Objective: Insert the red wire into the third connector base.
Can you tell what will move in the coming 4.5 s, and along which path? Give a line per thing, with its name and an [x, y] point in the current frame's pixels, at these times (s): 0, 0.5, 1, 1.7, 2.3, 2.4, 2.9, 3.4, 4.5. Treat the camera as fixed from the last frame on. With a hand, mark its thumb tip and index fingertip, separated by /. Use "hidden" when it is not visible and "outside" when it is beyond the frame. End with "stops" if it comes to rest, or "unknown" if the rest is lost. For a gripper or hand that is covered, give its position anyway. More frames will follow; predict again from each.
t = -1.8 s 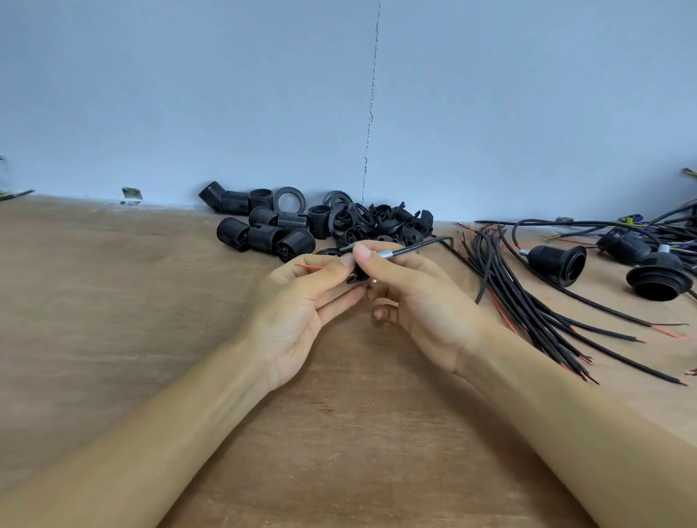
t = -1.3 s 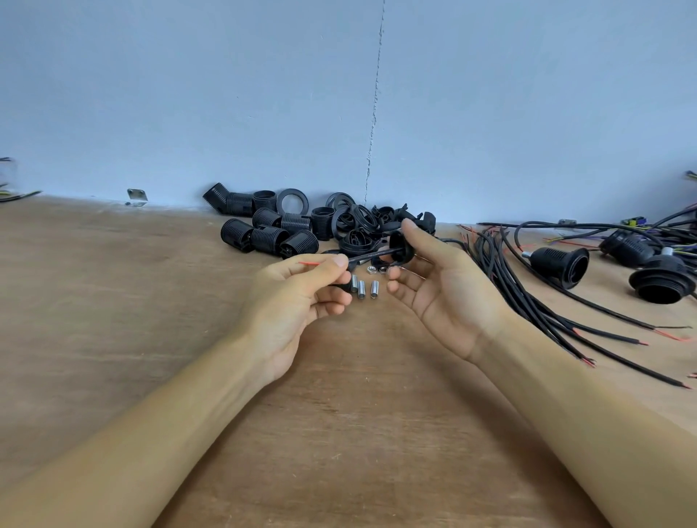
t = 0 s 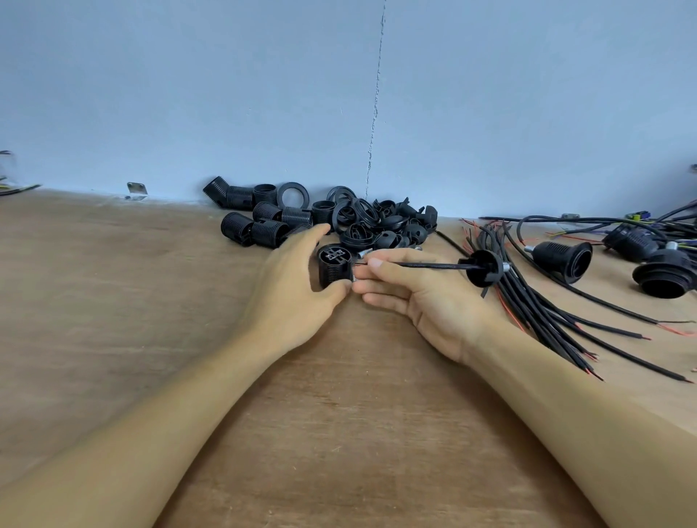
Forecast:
black threaded socket base: [334, 266] [341, 275] [346, 281] [348, 284] [345, 286] [346, 286] [349, 285] [345, 285] [343, 289]
black socket cap with metal stem: [485, 268] [492, 270] [497, 268] [489, 266] [491, 269] [490, 270] [489, 282] stops
black cable with red and black wires: [438, 266] [444, 261] [453, 259] [445, 263] [444, 264] [443, 264] [441, 272] stops
small threaded metal tube: hidden hidden hidden hidden hidden hidden [263, 276] [263, 276] [333, 257]
left hand: [349, 281]/[333, 230] [339, 294]/[351, 255] [348, 302]/[355, 266] [357, 306]/[359, 262] [360, 304]/[360, 257] [362, 306]/[357, 255] [367, 303]/[361, 257] [376, 283]/[340, 239] [332, 273]/[335, 260]
right hand: [374, 261]/[363, 259] [375, 253]/[371, 267] [377, 262]/[379, 274] [370, 274]/[376, 289] [370, 267]/[377, 283] [372, 267]/[377, 284] [371, 269]/[373, 281] [372, 266]/[374, 281] [367, 268]/[368, 281]

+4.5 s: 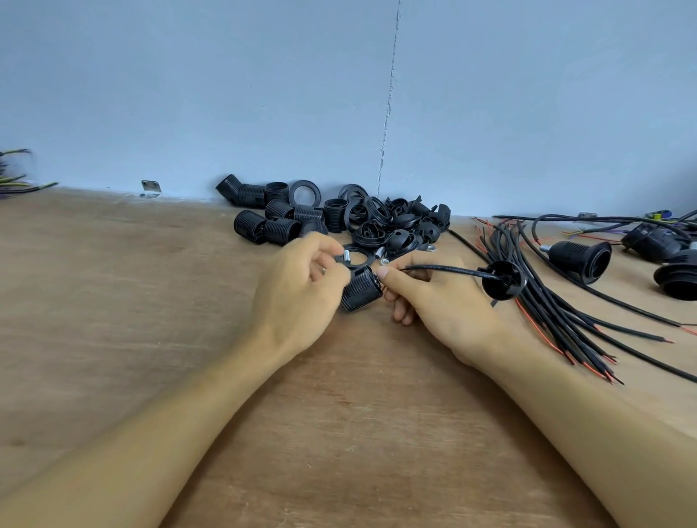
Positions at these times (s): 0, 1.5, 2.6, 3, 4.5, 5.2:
black socket cap with metal stem: [503, 280] [510, 288] [502, 304] [507, 304] [517, 282] [517, 285]
black cable with red and black wires: [452, 269] [457, 274] [451, 284] [452, 281] [458, 266] [459, 264]
left hand: [345, 271]/[348, 259] [381, 307]/[382, 264] [379, 309]/[379, 275] [382, 311]/[384, 276] [376, 310]/[368, 267] [382, 308]/[371, 267]

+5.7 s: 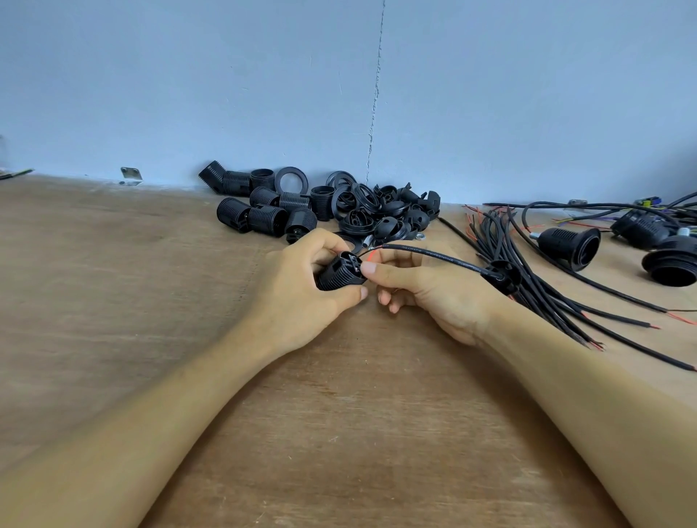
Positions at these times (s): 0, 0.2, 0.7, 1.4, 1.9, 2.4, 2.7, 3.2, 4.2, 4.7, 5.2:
black threaded socket base: [340, 272] [343, 272] [345, 272] [343, 272] [346, 272] [346, 269] [344, 269] [345, 270] [345, 272] [327, 252] [295, 243]
black socket cap with metal stem: [501, 277] [502, 277] [503, 271] [503, 274] [501, 275] [498, 285] [501, 281] [499, 280] [499, 291] [498, 272] hidden
black cable with red and black wires: [444, 257] [444, 254] [446, 250] [445, 252] [443, 252] [441, 263] [442, 259] [441, 260] [442, 267] [439, 248] [361, 234]
left hand: [367, 294]/[353, 255] [370, 292]/[355, 254] [370, 293]/[355, 251] [368, 292]/[352, 253] [369, 291]/[354, 252] [371, 283]/[362, 252] [370, 280]/[360, 252] [367, 283]/[361, 252] [369, 282]/[362, 251] [348, 256]/[348, 227] [312, 239]/[314, 232]
right hand: [359, 268]/[363, 269] [361, 261]/[365, 263] [360, 254]/[365, 260] [357, 266]/[362, 268] [361, 253]/[367, 261] [365, 251]/[364, 256] [362, 256]/[362, 259] [365, 254]/[362, 259] [367, 252]/[364, 256] [365, 251]/[363, 268] [391, 210]/[389, 241]

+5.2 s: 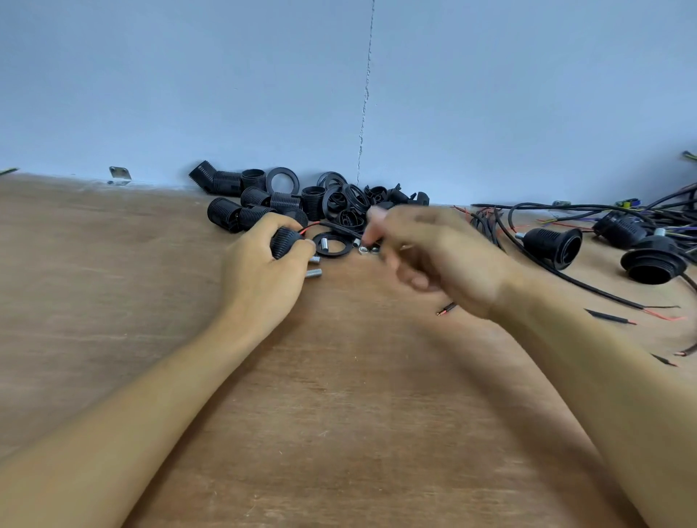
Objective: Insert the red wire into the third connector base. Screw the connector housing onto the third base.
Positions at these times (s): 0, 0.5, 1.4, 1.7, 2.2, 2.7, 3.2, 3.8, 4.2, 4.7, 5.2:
black threaded socket base: [285, 243] [278, 241] [281, 248] [302, 253] [299, 262] [311, 262] [326, 276] [323, 274] [333, 269] [341, 274] [330, 268]
black socket cap with metal stem: hidden hidden [418, 259] [441, 244] [446, 220] [435, 215] [436, 223] [440, 207] [417, 213] [381, 223] [369, 232]
black cable with red and black wires: [351, 234] [403, 248] [381, 282] [399, 282] [401, 229] [397, 246] [401, 238] [398, 228] [384, 222] [418, 203] [421, 202]
left hand: [303, 239]/[305, 232] [296, 238]/[297, 231] [297, 247]/[298, 237] [323, 252]/[317, 238] [331, 249]/[321, 267] [352, 252]/[331, 261] [363, 260]/[346, 281] [363, 262]/[348, 281] [364, 269]/[355, 253] [363, 280]/[364, 239] [362, 273]/[365, 245]
right hand: [380, 210]/[378, 241] [444, 226]/[448, 227] [383, 249]/[397, 253] [422, 218]/[424, 245] [437, 187]/[430, 204] [402, 206]/[426, 196] [459, 177]/[419, 222] [423, 195]/[426, 194] [402, 207]/[413, 193] [394, 214]/[375, 197] [377, 229]/[355, 209]

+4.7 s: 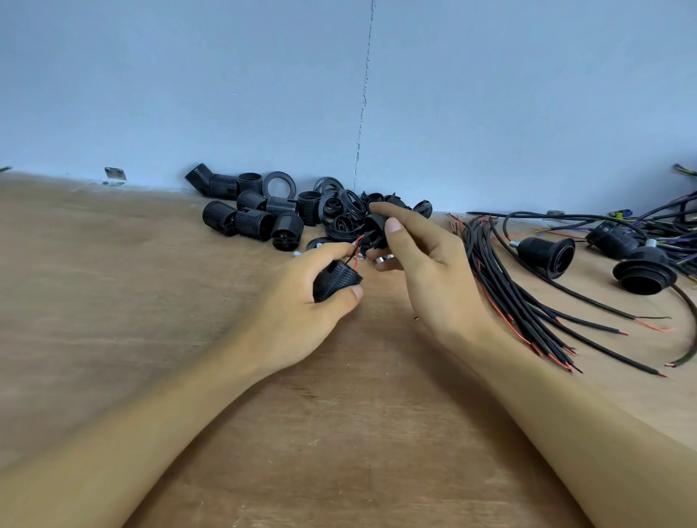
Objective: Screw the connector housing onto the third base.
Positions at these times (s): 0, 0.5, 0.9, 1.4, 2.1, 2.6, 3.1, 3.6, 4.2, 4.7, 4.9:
black threaded socket base: [335, 280] [325, 273] [331, 272] [332, 266] [338, 272] [329, 269] [326, 267] [328, 271] [330, 268] [343, 277] [348, 275]
black socket cap with metal stem: [377, 230] [364, 238] [365, 240] [362, 242] [360, 243] [352, 249] [351, 246] [351, 248] [351, 246] [352, 245] [357, 247]
black cable with red and black wires: [414, 210] [416, 209] [422, 219] [421, 217] [423, 224] [414, 209] [419, 222] [420, 215] [427, 212] [428, 197] [436, 199]
left hand: [358, 286]/[359, 245] [356, 280]/[360, 251] [362, 289]/[336, 251] [344, 260]/[351, 256] [336, 247]/[353, 267] [359, 284]/[335, 248] [357, 275]/[344, 248] [359, 277]/[344, 251] [356, 271]/[350, 254] [356, 258]/[359, 269] [363, 258]/[368, 273]
right hand: [390, 221]/[371, 204] [372, 235]/[351, 215] [364, 240]/[351, 223] [371, 250]/[350, 226] [359, 240]/[348, 222] [360, 248]/[348, 230] [358, 246]/[352, 231] [356, 247]/[351, 231] [361, 246]/[344, 227] [316, 319]/[340, 231] [325, 299]/[344, 238]

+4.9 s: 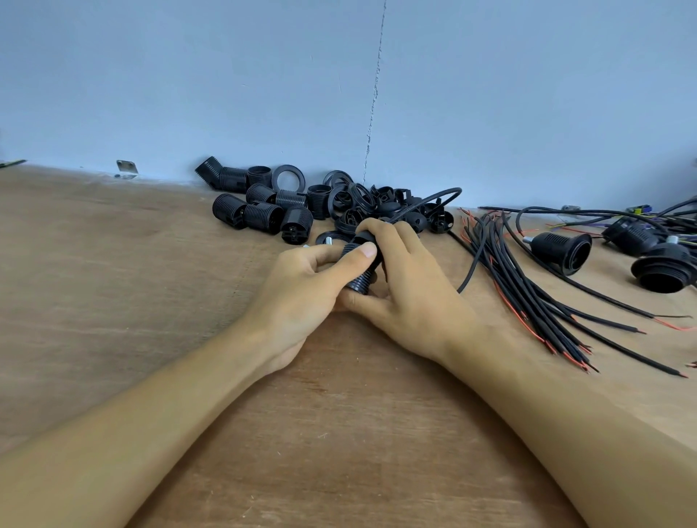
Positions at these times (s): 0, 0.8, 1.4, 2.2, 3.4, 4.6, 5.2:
black threaded socket base: [358, 269] [362, 264] [362, 261] [337, 262] [414, 238] [403, 242] [401, 232]
black socket cap with metal stem: [367, 241] [365, 241] [367, 243] [342, 233] [416, 221] [422, 222] [425, 217]
black cable with red and black wires: [449, 192] [446, 199] [450, 207] [418, 171] [524, 262] [555, 227] [566, 230]
black plastic ring: [333, 240] [333, 240] hidden hidden [339, 243] [354, 201] [353, 243]
left hand: [373, 251]/[378, 267] [384, 253]/[373, 254] [390, 269]/[357, 253] [344, 244]/[352, 245] [333, 263]/[345, 253] [334, 208]/[343, 210] [338, 256]/[342, 250]
right hand: [335, 292]/[354, 231] [345, 288]/[352, 227] [361, 291]/[349, 237] [336, 292]/[369, 200] [405, 226]/[408, 233] [420, 214]/[414, 228] [420, 210]/[413, 222]

